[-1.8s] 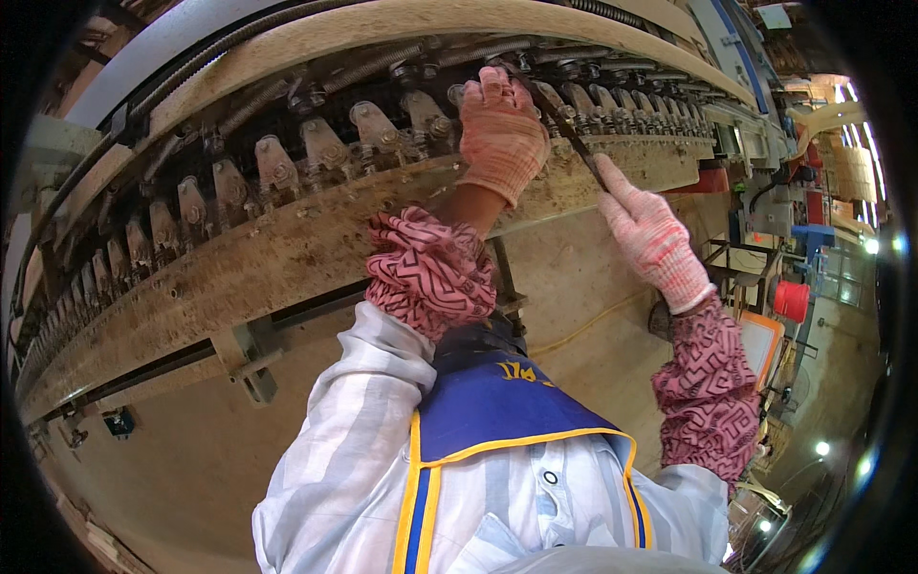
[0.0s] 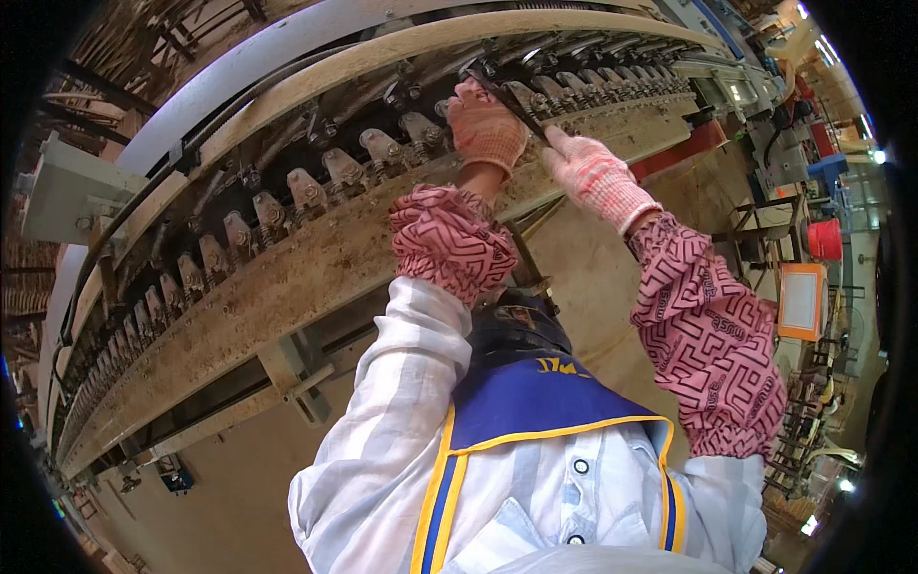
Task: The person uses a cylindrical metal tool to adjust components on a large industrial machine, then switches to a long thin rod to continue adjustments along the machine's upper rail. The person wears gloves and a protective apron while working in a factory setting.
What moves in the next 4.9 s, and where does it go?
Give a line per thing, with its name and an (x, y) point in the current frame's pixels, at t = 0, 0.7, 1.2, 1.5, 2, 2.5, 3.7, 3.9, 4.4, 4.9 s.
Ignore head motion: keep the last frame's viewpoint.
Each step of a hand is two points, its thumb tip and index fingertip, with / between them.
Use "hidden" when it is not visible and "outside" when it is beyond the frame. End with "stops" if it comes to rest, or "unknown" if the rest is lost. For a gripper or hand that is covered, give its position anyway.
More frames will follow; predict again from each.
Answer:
long thin metal tool with wooden handle: (525, 118) (571, 139) (554, 137) (553, 133) (553, 128) (554, 130) (572, 147) (594, 144) (582, 145) (550, 131)
left hand: (508, 111)/(486, 86) (506, 120)/(482, 90) (507, 124)/(485, 89) (508, 123)/(484, 94) (510, 125)/(485, 92) (516, 128)/(483, 92) (517, 122)/(496, 97) (518, 125)/(506, 100) (540, 164)/(532, 143) (499, 144)/(486, 120)
right hand: (550, 154)/(554, 141) (604, 192)/(599, 160) (590, 177)/(582, 157) (589, 172)/(578, 149) (587, 164)/(576, 145) (592, 172)/(580, 146) (604, 204)/(603, 174) (623, 209)/(621, 171) (608, 195)/(601, 157) (576, 173)/(571, 139)

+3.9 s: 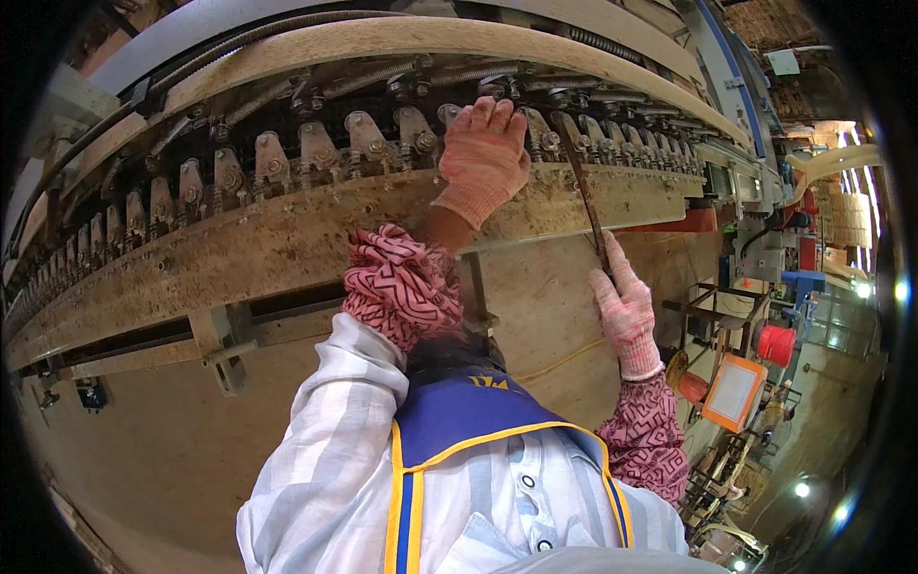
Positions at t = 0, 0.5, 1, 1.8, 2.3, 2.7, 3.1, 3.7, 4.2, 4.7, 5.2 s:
long thin metal tool with wooden handle: (587, 199) (574, 196) (546, 168) (517, 154) (500, 147) (525, 148) (530, 164) (531, 164) (533, 166) (526, 158) (535, 162)
left hand: (515, 152)/(512, 122) (523, 203)/(523, 179) (487, 170)/(483, 139) (477, 92)/(458, 84) (457, 73)/(425, 76) (461, 73)/(429, 73) (452, 84)/(433, 89) (476, 94)/(448, 91) (483, 100)/(455, 95) stops
right hand: (593, 275)/(605, 235) (582, 255)/(589, 214) (558, 220)/(564, 184) (561, 238)/(559, 225) (515, 204)/(513, 192) (535, 207)/(527, 190) (535, 207)/(534, 189) (547, 213)/(545, 182) (548, 220)/(552, 187) (543, 212)/(545, 179) (549, 212)/(550, 180)

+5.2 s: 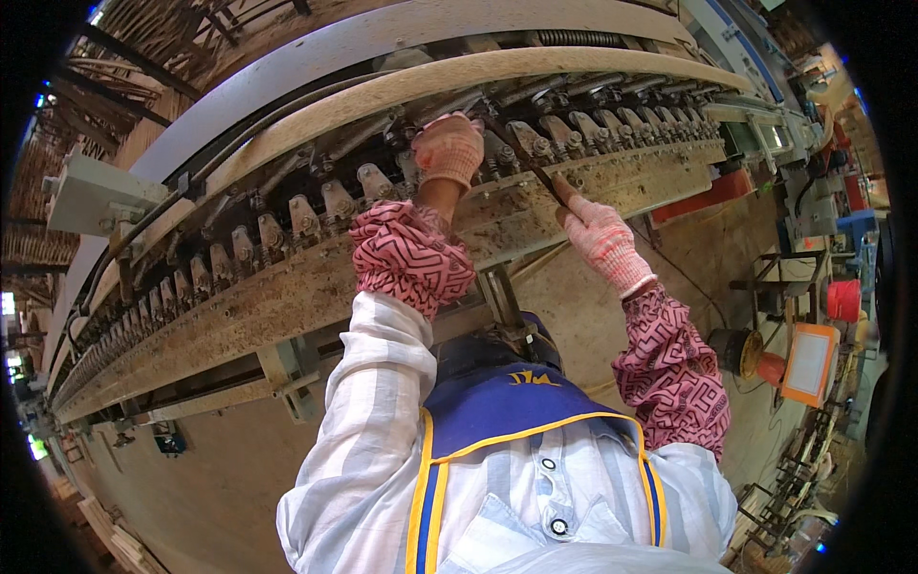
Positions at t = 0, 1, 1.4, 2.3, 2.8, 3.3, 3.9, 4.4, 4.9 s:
long thin metal tool with wooden handle: (536, 169) (540, 163) (527, 168) (526, 157) (517, 152) (521, 161) (526, 157) (522, 147) (529, 158)
right hand: (560, 213)/(556, 183) (570, 207)/(563, 186) (546, 213)/(552, 209) (551, 203)/(562, 189) (546, 196)/(554, 192) (540, 209)/(548, 190) (543, 201)/(553, 191) (568, 194)/(559, 173) (552, 212)/(558, 191)

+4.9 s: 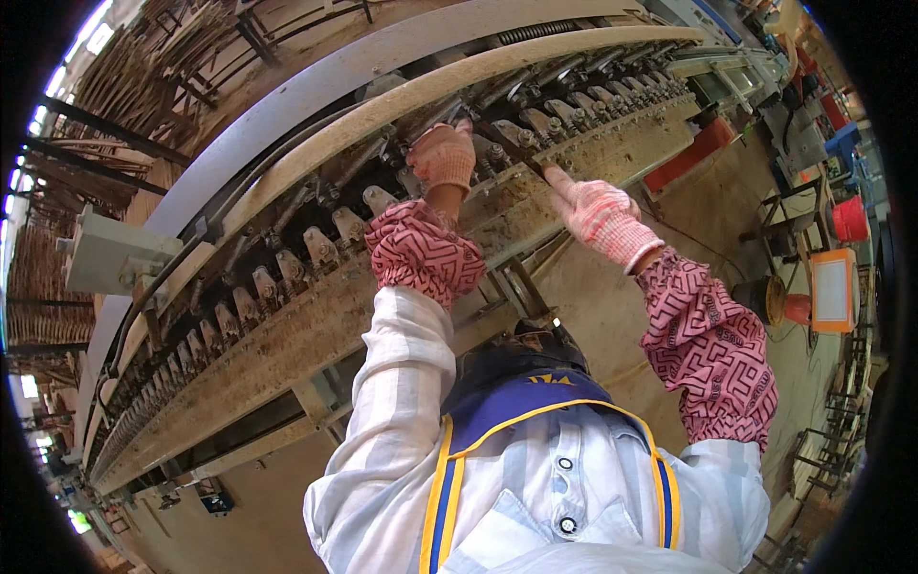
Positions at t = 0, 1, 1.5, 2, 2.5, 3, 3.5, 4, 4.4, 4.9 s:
long thin metal tool with wooden handle: (519, 154) (516, 155) (516, 154) (517, 173) (513, 157) (515, 156) (513, 152) (514, 155) (511, 151) (516, 157)
left hand: (465, 124)/(431, 139) (465, 128)/(436, 139) (460, 135)/(434, 143) (461, 130)/(434, 133) (459, 131)/(438, 136) (465, 139)/(444, 140) stops
right hand: (551, 198)/(552, 179) (541, 195)/(545, 179) (542, 189)/(551, 184) (542, 212)/(548, 198) (541, 196)/(539, 176) (546, 198)/(547, 178) (544, 191)/(549, 173) (537, 192)/(542, 182) (539, 192)/(545, 183) (544, 198)/(540, 175)

